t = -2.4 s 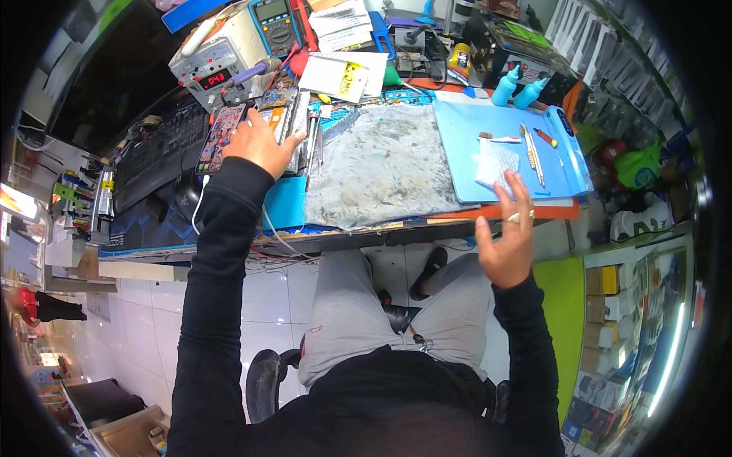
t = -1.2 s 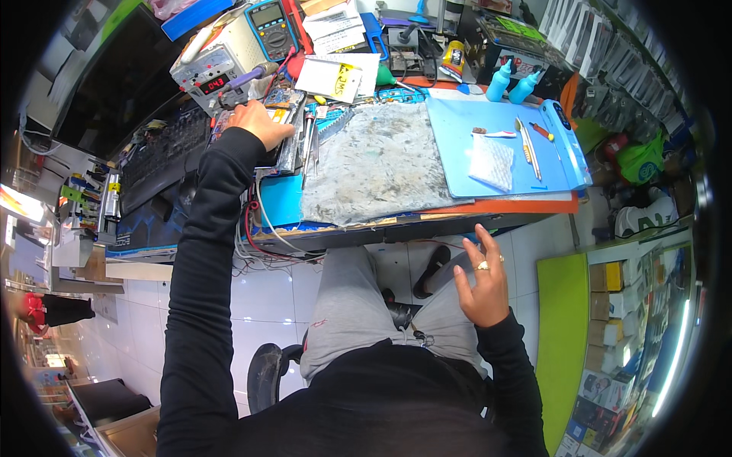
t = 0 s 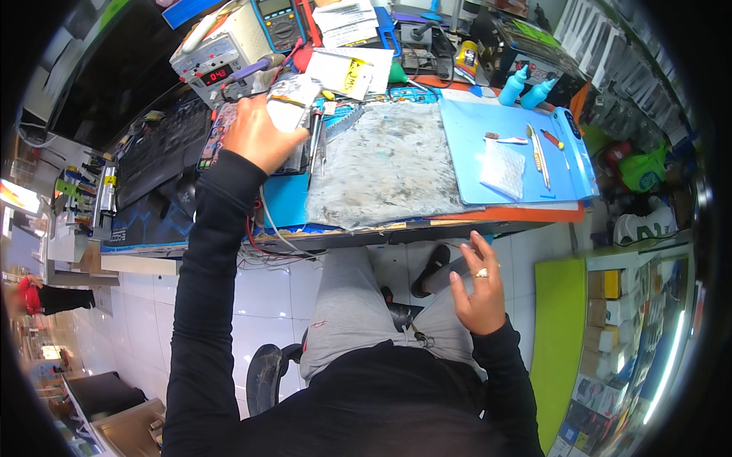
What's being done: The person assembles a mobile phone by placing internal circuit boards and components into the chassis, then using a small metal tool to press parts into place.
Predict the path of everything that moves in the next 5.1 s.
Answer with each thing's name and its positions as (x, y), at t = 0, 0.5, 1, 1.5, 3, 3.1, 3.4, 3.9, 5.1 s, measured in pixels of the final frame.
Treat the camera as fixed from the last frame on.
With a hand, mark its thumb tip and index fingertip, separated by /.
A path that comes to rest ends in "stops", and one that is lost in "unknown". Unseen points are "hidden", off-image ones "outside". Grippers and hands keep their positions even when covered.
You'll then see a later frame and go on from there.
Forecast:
open phone chassis: (286, 110) (395, 169) (397, 170) (399, 174) (397, 177) stops
left hand: (298, 131)/(267, 100) (402, 208)/(369, 155) (395, 185)/(396, 158) (398, 192)/(398, 162) stops
right hand: (458, 276)/(465, 248) (434, 233)/(438, 213) (414, 180)/(417, 164) (417, 175)/(418, 158) (411, 176)/(413, 156) (410, 176)/(412, 155) (409, 177)/(409, 156) (407, 177)/(412, 160) (430, 157)/(432, 146)

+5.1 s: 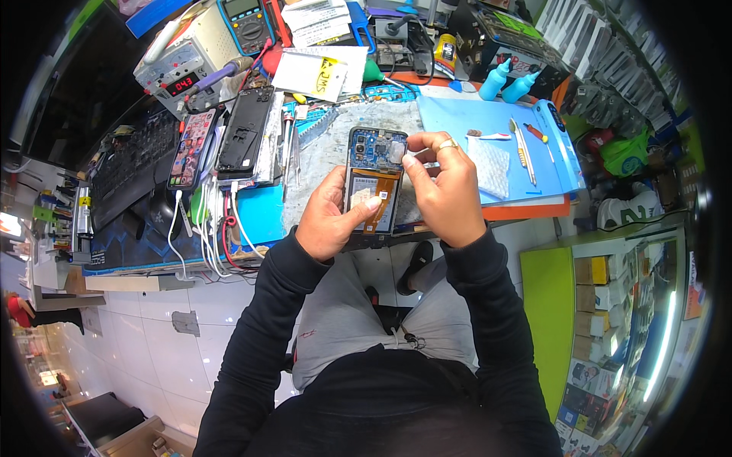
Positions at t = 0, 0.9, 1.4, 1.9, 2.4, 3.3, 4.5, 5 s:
blue circuit board: (379, 150) (380, 152) (383, 154) (382, 152) (389, 156) (427, 106) (434, 117) (434, 117)
left hand: (378, 203)/(375, 172) (380, 204)/(379, 174) (378, 202)/(378, 175) (377, 198)/(377, 173) (379, 200)/(381, 177) (373, 196)/(373, 168) (364, 185)/(345, 163) (272, 239)/(261, 222)
right hand: (410, 161)/(412, 149) (405, 151)/(403, 146) (403, 152)/(401, 147) (406, 150)/(403, 143) (408, 156)/(408, 148) (440, 115)/(449, 111) (406, 211)/(410, 199) (415, 225)/(421, 219)

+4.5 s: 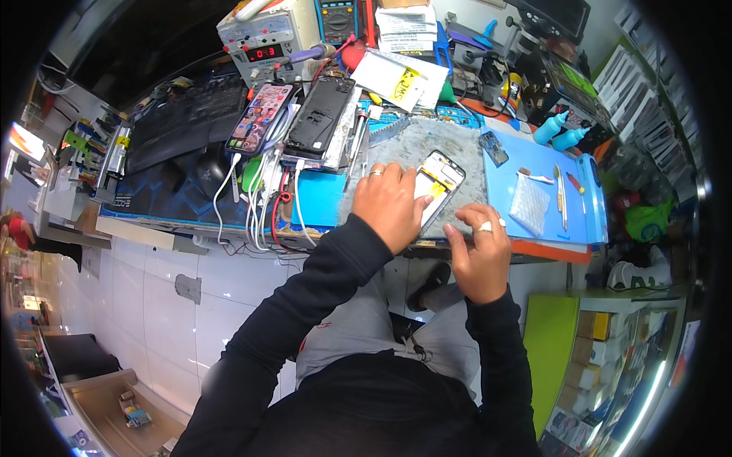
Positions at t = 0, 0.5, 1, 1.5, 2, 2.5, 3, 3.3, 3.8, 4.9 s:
bubble wrap pouch: (530, 203) (530, 203) (530, 198) (483, 249) (474, 277) (462, 280) (455, 293) (457, 304) (440, 298) (428, 296)
slim metal craft knife: (565, 202) (565, 202) (565, 202) (565, 202) (565, 202) (565, 202) (565, 202) (565, 202) (565, 202) (561, 181)
left hand: (422, 195)/(409, 170) (329, 223)/(322, 205) (371, 279)/(371, 259) (449, 285)/(425, 225) (446, 297)/(463, 257) (423, 281)/(448, 283) (422, 292)/(428, 270) (420, 298)/(430, 285) (431, 303)/(432, 294) (417, 306)/(417, 295)
right hand: (456, 228)/(463, 218) (462, 242)/(468, 238) (519, 205)/(549, 201) (471, 270)/(495, 240) (448, 312)/(470, 272) (440, 304)/(461, 277) (453, 298)/(473, 281) (455, 303)/(472, 286) (472, 292)/(481, 282) (562, 198)/(566, 202)

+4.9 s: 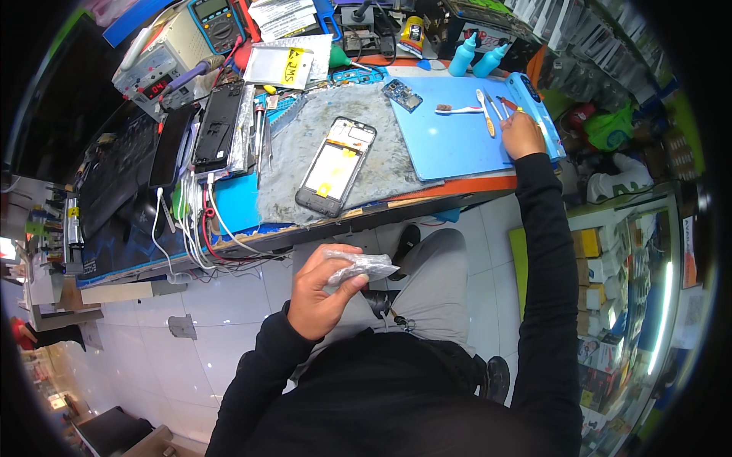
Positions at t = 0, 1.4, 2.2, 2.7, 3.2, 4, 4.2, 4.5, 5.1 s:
bubble wrap pouch: (360, 267) (356, 268) (378, 252) (371, 251) (364, 259) (407, 263) (410, 261) (411, 260) (414, 257)
slim metal craft knife: (495, 107) (438, 244) (512, 134) stops
left hand: (363, 280)/(359, 269) (355, 278)/(348, 266) (365, 281)/(370, 259) (355, 273)/(358, 238) (352, 269)/(316, 224) (360, 272)/(347, 274) (360, 273)/(346, 278) (356, 270)/(349, 270) (358, 268)/(350, 267)
right hand: (503, 125)/(510, 127) (477, 253)/(464, 243) (463, 169)/(465, 157) (390, 274)/(397, 262) (408, 286)/(413, 265) (469, 253)/(463, 251) (472, 253)/(465, 251) (471, 257)/(465, 256) (479, 249)/(471, 249)

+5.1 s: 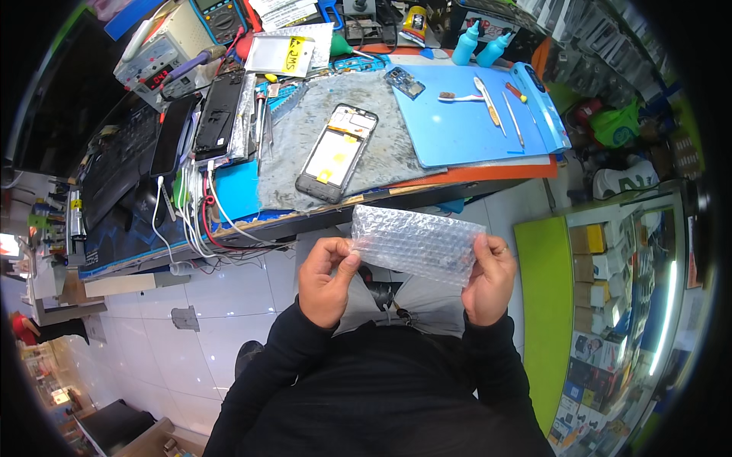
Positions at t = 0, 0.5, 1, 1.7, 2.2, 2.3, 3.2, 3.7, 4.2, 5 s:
bubble wrap pouch: (415, 244) (437, 227) (434, 190) (425, 192) (455, 169) (468, 166) (493, 91) stops
circuit board with silver shields: hidden hidden hidden hidden (397, 186) (393, 186) (393, 180) (401, 190) (419, 171) (427, 140)
left hand: (359, 256)/(351, 255) (365, 238)/(380, 229) (380, 205)/(406, 186) (390, 229)/(419, 202) (367, 233)/(398, 204) (355, 231)/(388, 202) unknown
right hand: (483, 238)/(475, 239) (504, 207)/(499, 212) (483, 155)/(479, 160) (473, 154)/(470, 163) (521, 129)/(512, 133) (532, 126)/(522, 130) (420, 204)/(428, 158) (413, 215)/(415, 162) (426, 192)/(435, 150) (403, 95)/(413, 86)

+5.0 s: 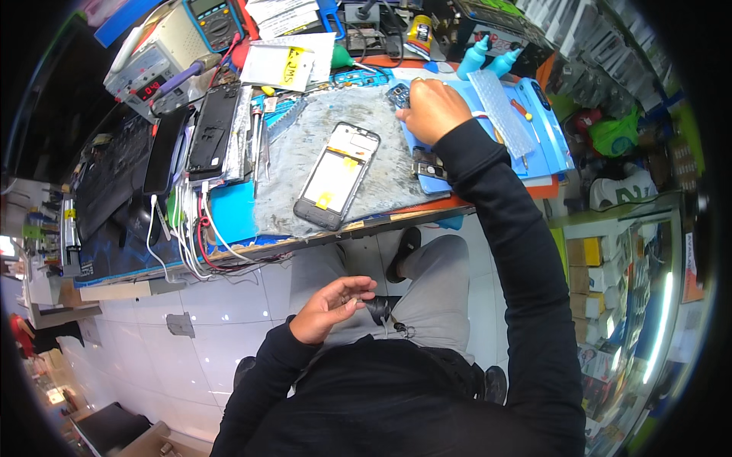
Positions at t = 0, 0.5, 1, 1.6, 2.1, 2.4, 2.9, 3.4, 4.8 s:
open phone chassis: (337, 175) (337, 175) (337, 175) (337, 175) (337, 175) (337, 175) (340, 169) (341, 169) (341, 193)
blue circuit board: (401, 97) (430, 89) (422, 142) (432, 101) (437, 77) (429, 92) stops
left hand: (356, 304)/(368, 279) (350, 297)/(365, 280) (357, 288)/(374, 270) (339, 295)/(352, 282) (342, 296)/(353, 280) (332, 278)/(322, 251) (350, 188)/(307, 148) (348, 183)/(318, 164) (339, 202)/(335, 184)
right hand: (406, 111)/(417, 100) (446, 87)/(442, 95) (441, 139)/(428, 143) (446, 98)/(441, 105) (449, 83)/(452, 86) (447, 130)/(449, 112) (437, 185)/(446, 143) (435, 182)/(448, 157) (439, 177)/(436, 151)

